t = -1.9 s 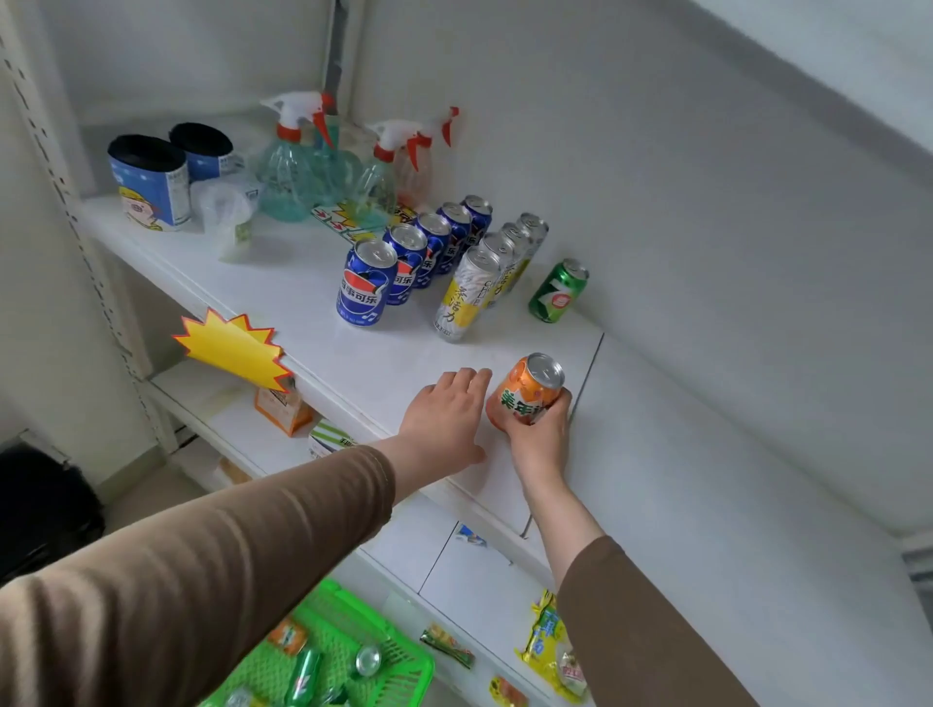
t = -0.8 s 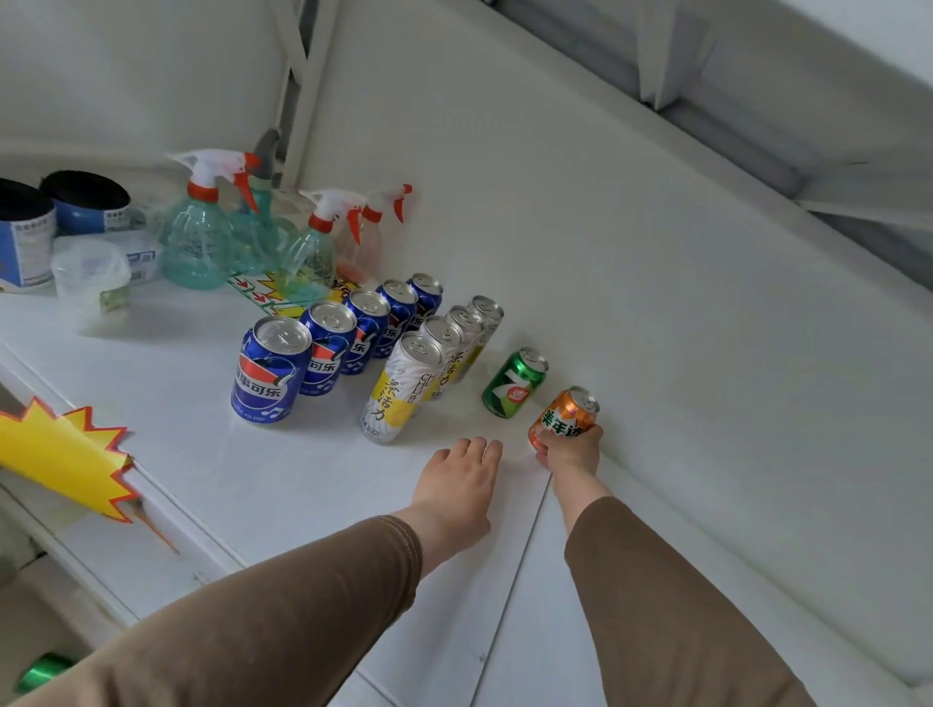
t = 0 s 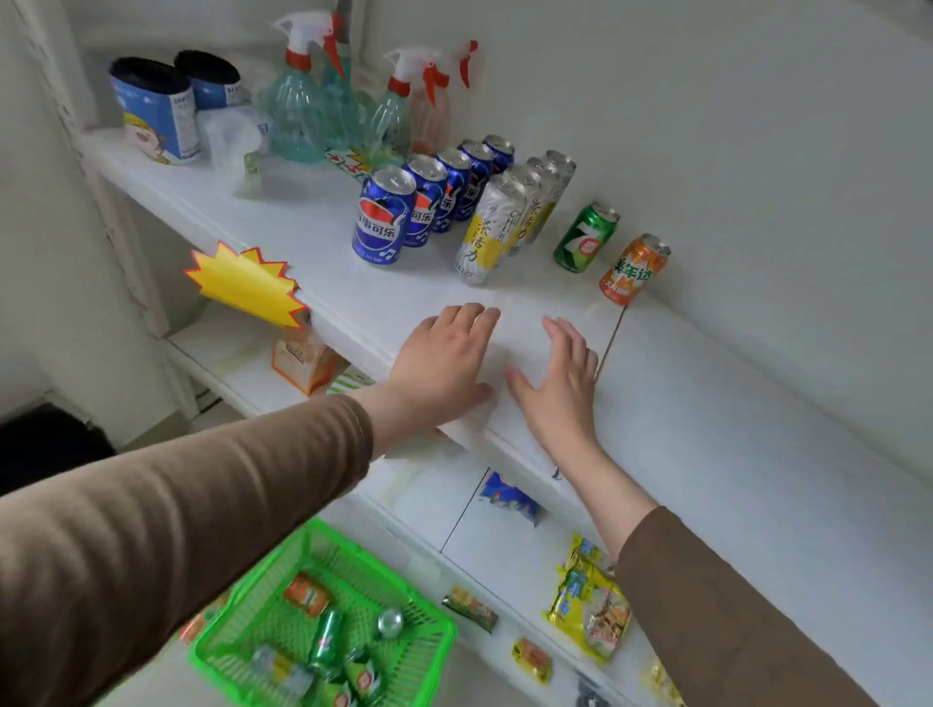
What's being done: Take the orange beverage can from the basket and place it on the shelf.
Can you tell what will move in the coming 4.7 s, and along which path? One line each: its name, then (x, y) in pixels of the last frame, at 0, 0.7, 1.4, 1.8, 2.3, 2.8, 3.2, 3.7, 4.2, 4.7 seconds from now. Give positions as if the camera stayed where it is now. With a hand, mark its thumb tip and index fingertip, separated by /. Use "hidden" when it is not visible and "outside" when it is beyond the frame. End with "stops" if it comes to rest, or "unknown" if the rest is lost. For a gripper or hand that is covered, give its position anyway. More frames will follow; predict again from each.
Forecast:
orange Mirinda can: (308, 595) (308, 595) (308, 595) (298, 598) (284, 602) (377, 467) (540, 379) (574, 344) (604, 306) (627, 290)
left hand: (492, 387)/(492, 306) (280, 647)/(275, 562) (283, 656)/(281, 598) (282, 641)/(284, 590) (260, 645)/(257, 572) (339, 565)/(320, 414) (489, 438)/(478, 310) (530, 405)/(523, 307) (568, 363)/(561, 287) (577, 359)/(578, 287)
right hand: (512, 372)/(548, 324) (334, 609)/(349, 557) (305, 629)/(322, 592) (299, 623)/(314, 589) (274, 619)/(308, 577) (340, 481)/(404, 439) (516, 351)/(573, 355) (537, 347)/(596, 337) (572, 317)/(611, 315) (602, 305)/(635, 305)

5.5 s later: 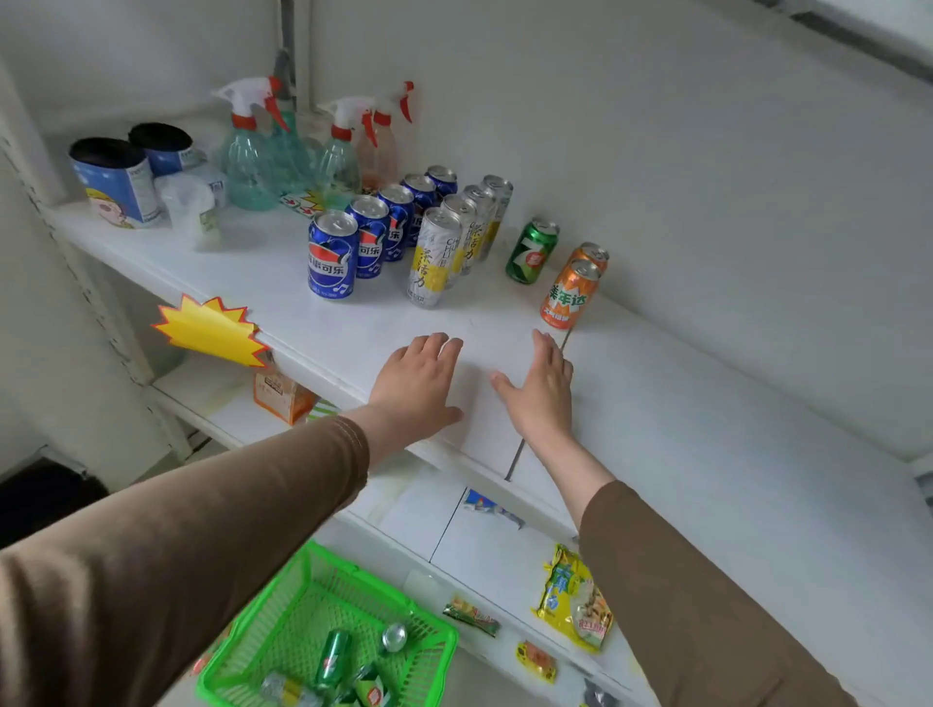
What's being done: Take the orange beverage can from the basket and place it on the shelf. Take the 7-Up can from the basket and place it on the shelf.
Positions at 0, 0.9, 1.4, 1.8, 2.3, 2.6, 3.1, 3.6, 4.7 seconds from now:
green 7-Up can: (391, 638) (391, 638) (391, 638) (377, 648) (358, 622) (351, 562) (440, 393) (478, 336) (519, 270)
left hand: (463, 407)/(456, 335) outside/(305, 650) outside/(340, 650) (344, 694)/(338, 642) (317, 695)/(303, 617) (314, 654)/(291, 537) (361, 459)/(345, 354) (411, 397)/(415, 311) (478, 343)/(480, 279)
right hand: (495, 372)/(539, 334) (362, 681)/(381, 631) (393, 663)/(377, 635) (387, 643)/(385, 631) (355, 661)/(377, 610) (323, 621)/(365, 552) (409, 408)/(451, 376) (444, 343)/(497, 331) (492, 282)/(531, 277)

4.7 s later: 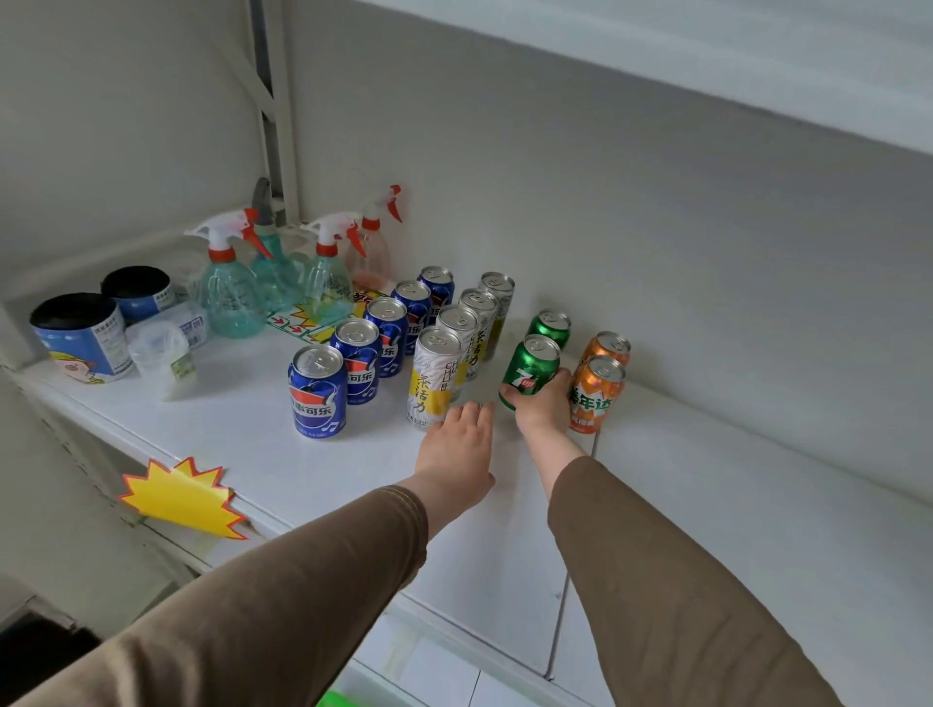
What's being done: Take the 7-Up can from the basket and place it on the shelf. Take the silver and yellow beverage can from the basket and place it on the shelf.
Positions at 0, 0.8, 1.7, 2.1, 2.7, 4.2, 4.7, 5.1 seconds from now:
silver and yellow can: outside outside outside outside outside outside (366, 536) (384, 437)
left hand: (493, 469)/(488, 393) (451, 539)/(434, 445) outside outside outside outside (349, 633)/(307, 489) (365, 532)/(338, 421)
right hand: (503, 387)/(545, 375) (467, 500)/(499, 445) outside outside outside outside (356, 525)/(400, 477) (374, 437)/(423, 389)

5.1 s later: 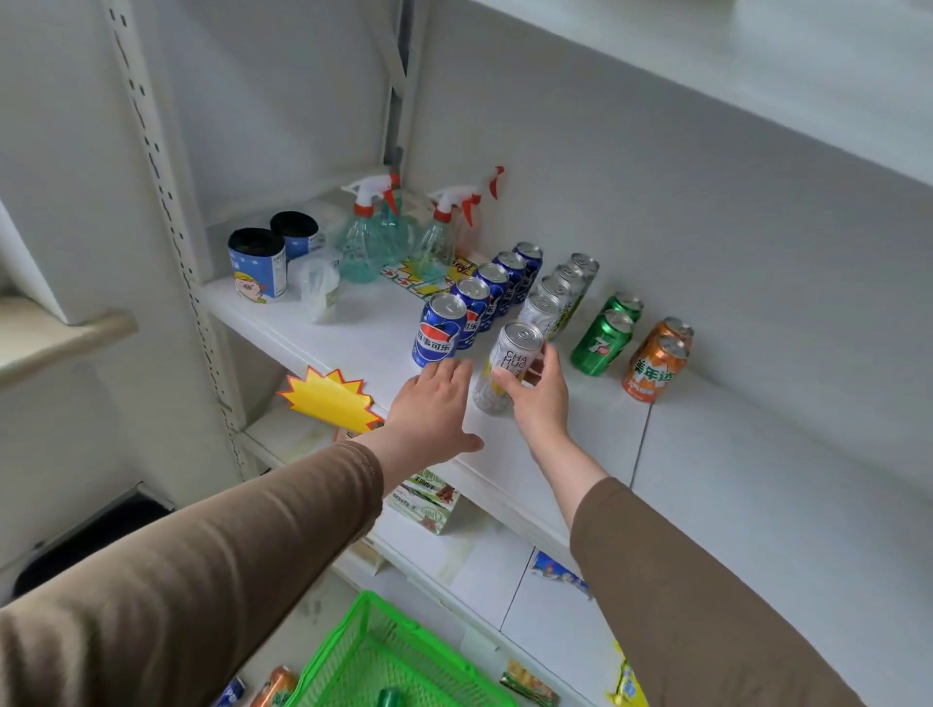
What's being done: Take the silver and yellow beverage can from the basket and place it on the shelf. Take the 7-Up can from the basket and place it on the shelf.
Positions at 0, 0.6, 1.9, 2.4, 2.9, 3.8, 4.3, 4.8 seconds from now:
green 7-Up can: (391, 698) (391, 698) (391, 698) (391, 698) outside (406, 655) (527, 535) (592, 440)
left hand: (485, 437)/(469, 352) (473, 421)/(466, 347) (385, 687)/(368, 589) outside/(356, 700) outside/(360, 692) outside/(345, 639) (494, 647)/(466, 515) (564, 521)/(548, 422)
right hand: (493, 368)/(531, 338) (477, 380)/(514, 366) (409, 651)/(423, 590) outside/(404, 692) outside (387, 683)/(403, 644) (519, 593)/(538, 540) (574, 444)/(615, 423)

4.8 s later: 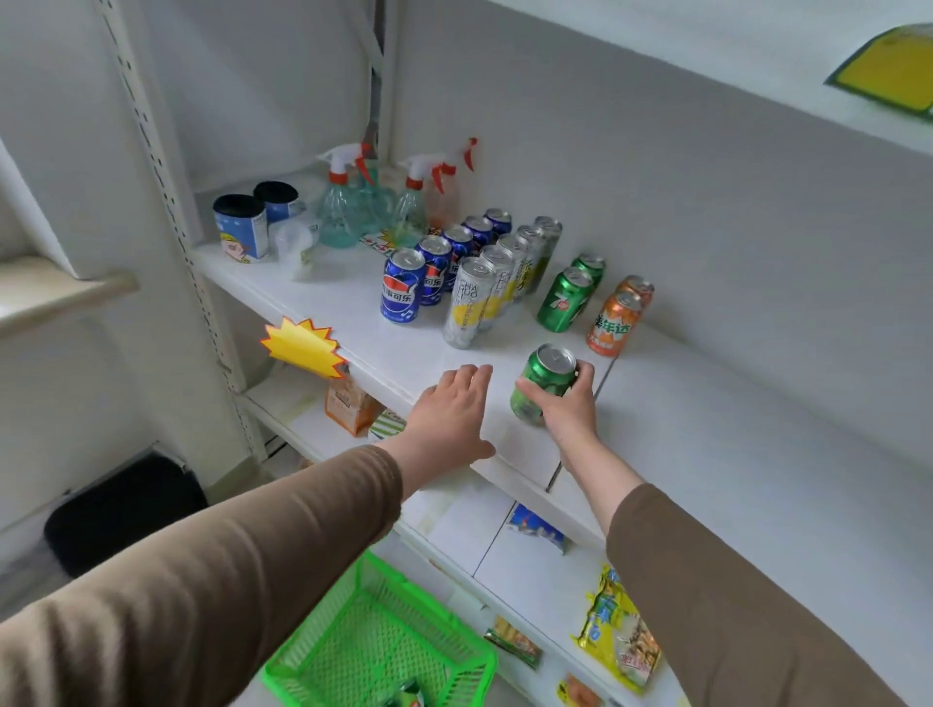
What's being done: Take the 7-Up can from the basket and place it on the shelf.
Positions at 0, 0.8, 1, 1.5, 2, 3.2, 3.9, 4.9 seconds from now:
green 7-Up can: (542, 383) (549, 356) (550, 343) (550, 317) (551, 316) hidden hidden (561, 306)
green 7-Up can: (411, 695) (411, 695) (411, 695) (411, 695) (411, 695) (411, 695) (411, 705) (396, 578)
left hand: (498, 443)/(486, 356) (502, 410)/(500, 337) (503, 401)/(501, 328) (506, 387)/(504, 316) (507, 387)/(506, 319) (346, 667)/(342, 589) outside/(376, 656) (360, 624)/(348, 537)
right hand: (514, 378)/(558, 363) (523, 384)/(567, 349) (515, 357)/(562, 341) (529, 344)/(556, 330) (528, 339)/(558, 326) (397, 640)/(397, 602) outside/(426, 694) (387, 591)/(424, 541)

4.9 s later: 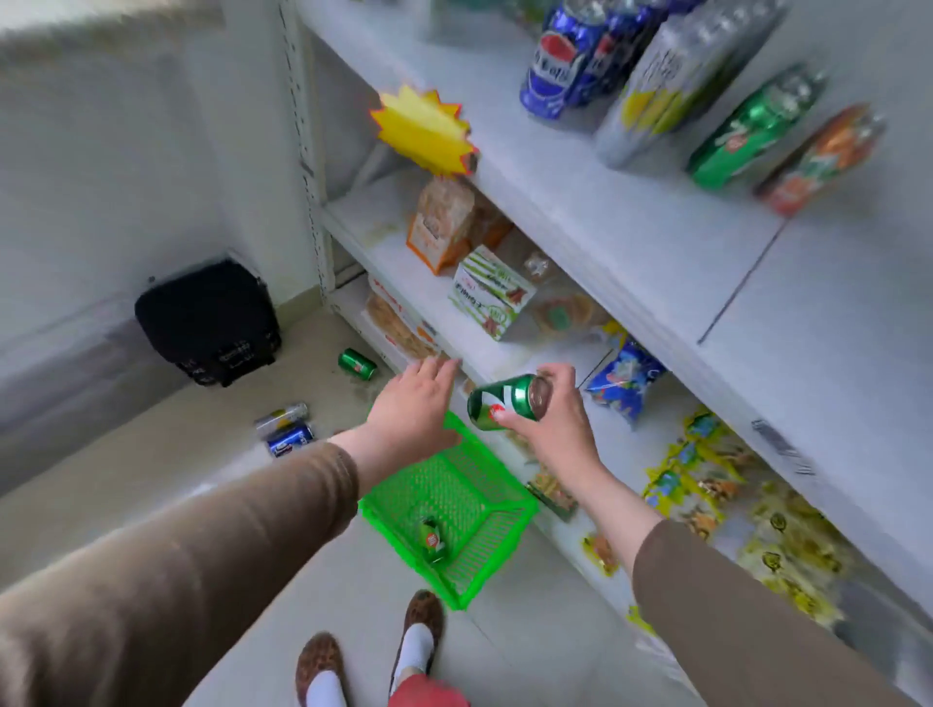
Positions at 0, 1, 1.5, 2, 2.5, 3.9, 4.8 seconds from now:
green 7-Up can: (507, 402) (711, 175) (714, 168) (715, 161) stops
green 7-Up can: (433, 539) (433, 539) (433, 539) (433, 539) (433, 539) (434, 529) (464, 413)
left hand: (462, 438)/(455, 354) (641, 234)/(657, 131) (651, 226)/(671, 133) (664, 218)/(682, 128) (599, 254)/(613, 160) (410, 511)/(416, 474) (429, 448)/(432, 374)
right hand: (492, 414)/(535, 375) (699, 179)/(765, 115) (682, 186)/(727, 182) (689, 177)/(732, 171) (626, 226)/(708, 178) (426, 538)/(446, 523) (451, 432)/(478, 395)

